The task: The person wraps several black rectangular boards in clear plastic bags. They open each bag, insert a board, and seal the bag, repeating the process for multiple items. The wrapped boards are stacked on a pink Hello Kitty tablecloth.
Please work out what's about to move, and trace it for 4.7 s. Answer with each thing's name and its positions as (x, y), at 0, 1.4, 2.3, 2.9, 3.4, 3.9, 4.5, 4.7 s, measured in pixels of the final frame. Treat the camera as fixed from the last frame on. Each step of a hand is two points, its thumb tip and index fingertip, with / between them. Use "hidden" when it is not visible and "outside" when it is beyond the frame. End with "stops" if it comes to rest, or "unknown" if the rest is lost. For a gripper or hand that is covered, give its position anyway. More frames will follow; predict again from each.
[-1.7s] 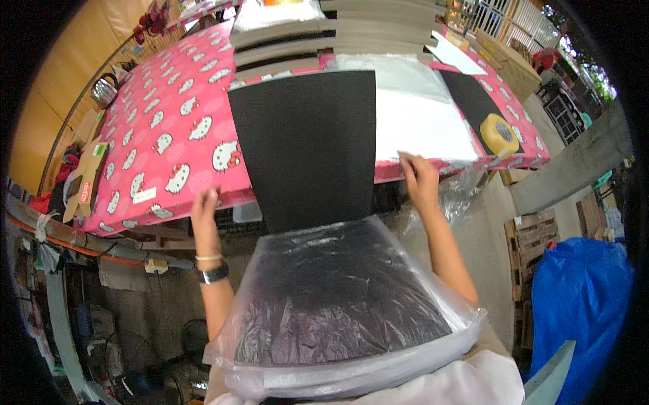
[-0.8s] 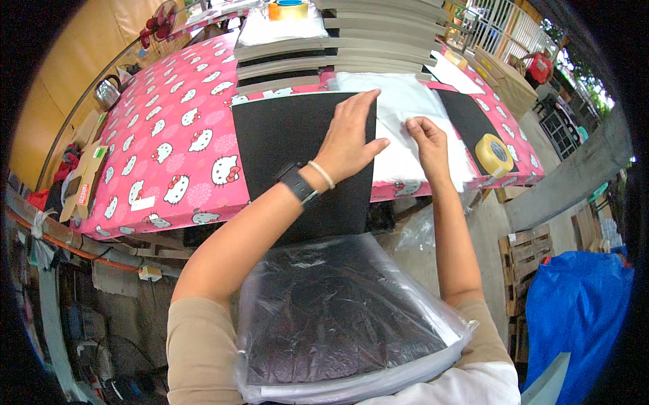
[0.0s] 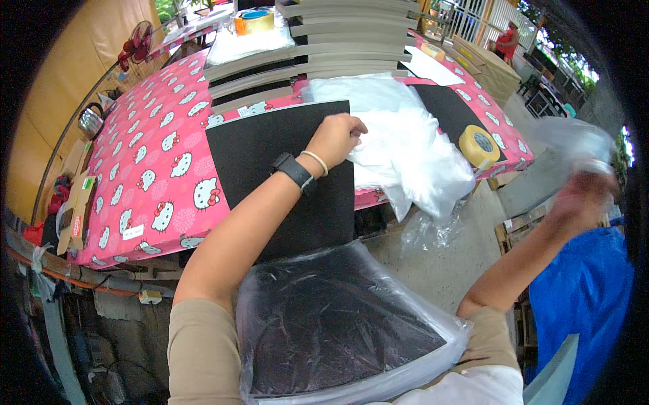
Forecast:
clear plastic bag: (573, 147) (336, 212) (301, 226) (319, 224) (312, 225) (306, 221) (306, 230) (302, 236)
left hand: (358, 138)/(363, 130) (317, 195)/(310, 190) (298, 191)/(301, 182) outside outside/(115, 384) (300, 228)/(255, 146) (285, 190)/(294, 193) (248, 179)/(271, 198)
right hand: (596, 178)/(595, 170) (340, 160)/(333, 162) (309, 195)/(313, 196) (330, 207)/(330, 208) (322, 209)/(320, 209) (316, 209)/(315, 204) (310, 198)/(313, 201) (314, 185)/(313, 190)

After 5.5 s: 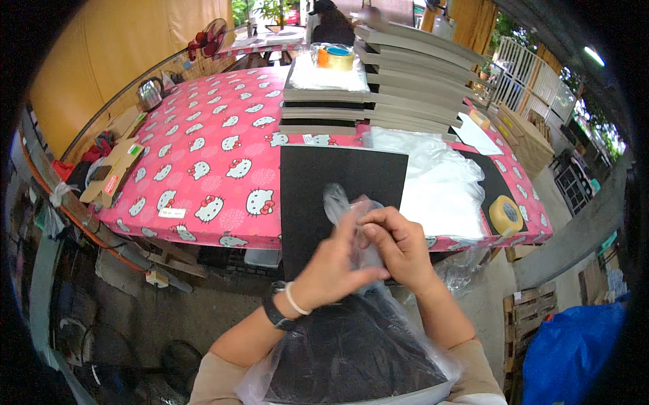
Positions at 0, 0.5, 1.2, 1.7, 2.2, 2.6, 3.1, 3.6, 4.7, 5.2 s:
black and white rectangular board: (335, 205) (335, 205) (335, 205) (338, 219) (339, 236) (342, 293) (342, 329) (331, 338) (346, 321) (348, 336)
clear plastic bag: (357, 238) (315, 261) (368, 241) (342, 180) (340, 207) (341, 293) (342, 329) (331, 338) (346, 321) (348, 336)
left hand: (383, 271)/(370, 216) (237, 218)/(265, 202) (271, 258)/(290, 223) (279, 176)/(281, 146) (259, 214)/(261, 208) (276, 288)/(276, 285) (227, 269)/(267, 261) (281, 300)/(290, 299) (285, 293)/(280, 284) (281, 300)/(276, 288)
right hand: (370, 228)/(370, 224) (408, 251)/(391, 242) (474, 218)/(440, 186) (407, 186)/(405, 157) (418, 203)/(412, 197) (387, 279)/(385, 272) (422, 264)/(405, 249) (378, 287)/(372, 281) (380, 291)/(379, 291) (467, 203)/(465, 203)

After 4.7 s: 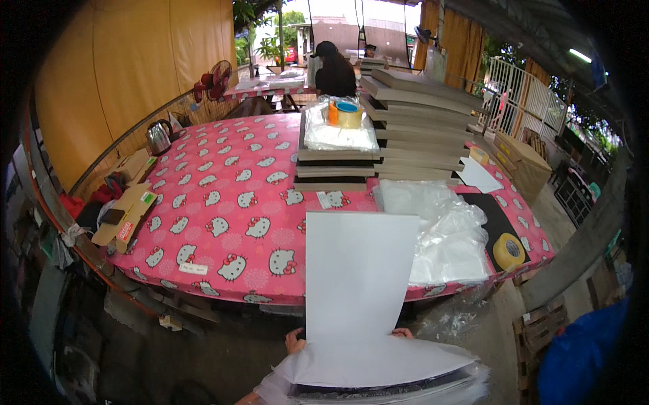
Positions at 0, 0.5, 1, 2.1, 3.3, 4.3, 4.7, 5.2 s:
black and white rectangular board: (365, 362) (375, 377) stops
clear plastic bag: (365, 362) (375, 377) stops
clear plastic bag: (448, 228) (453, 237) (448, 219) (436, 167) (381, 273) (339, 297) (371, 311) (386, 303)
left hand: (305, 339)/(299, 330) (303, 346)/(296, 335) (275, 329)/(272, 322) (420, 148)/(407, 134) (357, 272)/(345, 263) (253, 251)/(261, 273) (385, 288)/(377, 275) (372, 291)/(365, 283)
right hand: (395, 333)/(393, 332) (473, 248)/(471, 247) (473, 190)/(473, 192) (463, 247)/(468, 238) (414, 247)/(412, 244) (395, 275)/(383, 270) (380, 267)/(375, 257) (395, 263)/(393, 261)

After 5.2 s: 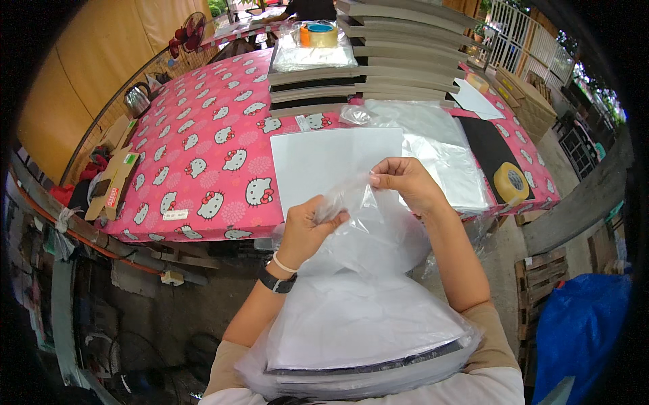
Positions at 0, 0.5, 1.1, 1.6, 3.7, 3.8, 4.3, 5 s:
clear plastic bag: (360, 228) (342, 236) (341, 233) (328, 233) (277, 233) (281, 232) (293, 245) (328, 270)
left hand: (347, 214)/(340, 205) (346, 199)/(343, 195) (336, 189)/(341, 183) (282, 199)/(268, 184) (337, 211)/(344, 205) (340, 209)/(347, 203) (287, 214)/(323, 206) (314, 225)/(331, 224)
right hand: (372, 181)/(372, 178) (360, 188)/(363, 180) (357, 195)/(355, 194) (402, 172)/(395, 176) (359, 204)/(363, 200) (360, 205)/(364, 199) (371, 207)/(370, 202) (355, 241)/(350, 222)

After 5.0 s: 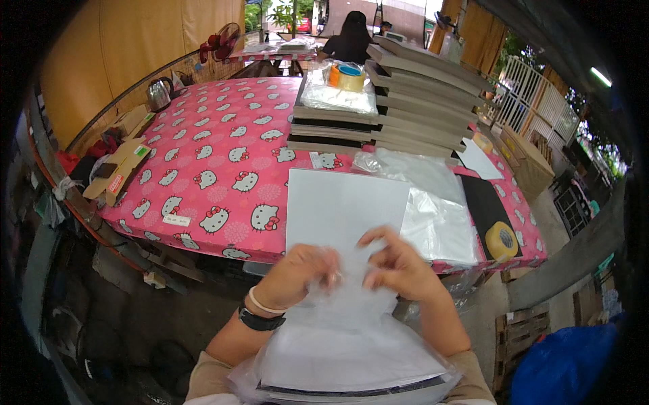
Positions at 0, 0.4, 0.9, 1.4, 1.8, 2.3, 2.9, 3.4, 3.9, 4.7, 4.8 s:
black and white rectangular board: (345, 231) (345, 231) (345, 231) (359, 253) (350, 253) (350, 361) stops
clear plastic bag: (343, 299) (392, 301) (366, 222) (363, 235) (350, 245) (339, 353) (350, 361) stops
clear plastic bag: (436, 202) (436, 202) (436, 202) (436, 202) (436, 202) (436, 202) (471, 201) (372, 283) (347, 238) (336, 284) (333, 283)
left hand: (330, 257)/(343, 259) (264, 279)/(294, 288) (274, 188)/(280, 171) (279, 217)/(284, 203) (279, 265)/(281, 266) (272, 282)/(267, 277) (356, 277)/(348, 216) (368, 253)/(371, 241) (305, 233)/(311, 224) (354, 253)/(355, 247) (351, 254)/(352, 242)
right hand: (362, 278)/(360, 260) (459, 228)/(430, 215) (430, 220)/(425, 206) (422, 232)/(421, 223) (412, 269)/(407, 263) (388, 292)/(388, 290) (476, 193)/(476, 180) (377, 251)/(387, 230) (410, 205)/(407, 192) (365, 251)/(371, 255) (366, 247)/(370, 250)

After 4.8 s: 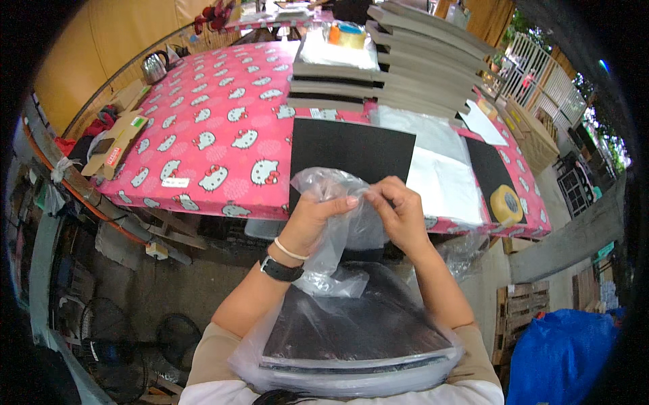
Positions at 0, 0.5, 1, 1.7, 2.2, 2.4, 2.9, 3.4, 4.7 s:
black and white rectangular board: (350, 172) (350, 172) (350, 172) (350, 172) (350, 172) (350, 172) (350, 172) (347, 196) (347, 315)
clear plastic bag: (335, 231) (334, 228) (335, 229) (331, 231) (299, 190) (311, 222) (311, 242) (343, 160) (347, 315)
left hand: (353, 201)/(354, 189) (352, 195)/(359, 192) (351, 197)/(354, 191) (301, 200)/(311, 206) (325, 236)/(324, 212) (308, 250)/(319, 243) (236, 212)/(266, 187) (295, 144)/(296, 117) (259, 212)/(265, 227)
right hand: (369, 196)/(373, 199) (367, 200)/(366, 212) (368, 201)/(372, 206) (402, 181)/(391, 191) (371, 207)/(363, 207) (387, 291)/(387, 290) (437, 274)/(394, 271) (420, 161)/(419, 138) (401, 245)/(394, 240)

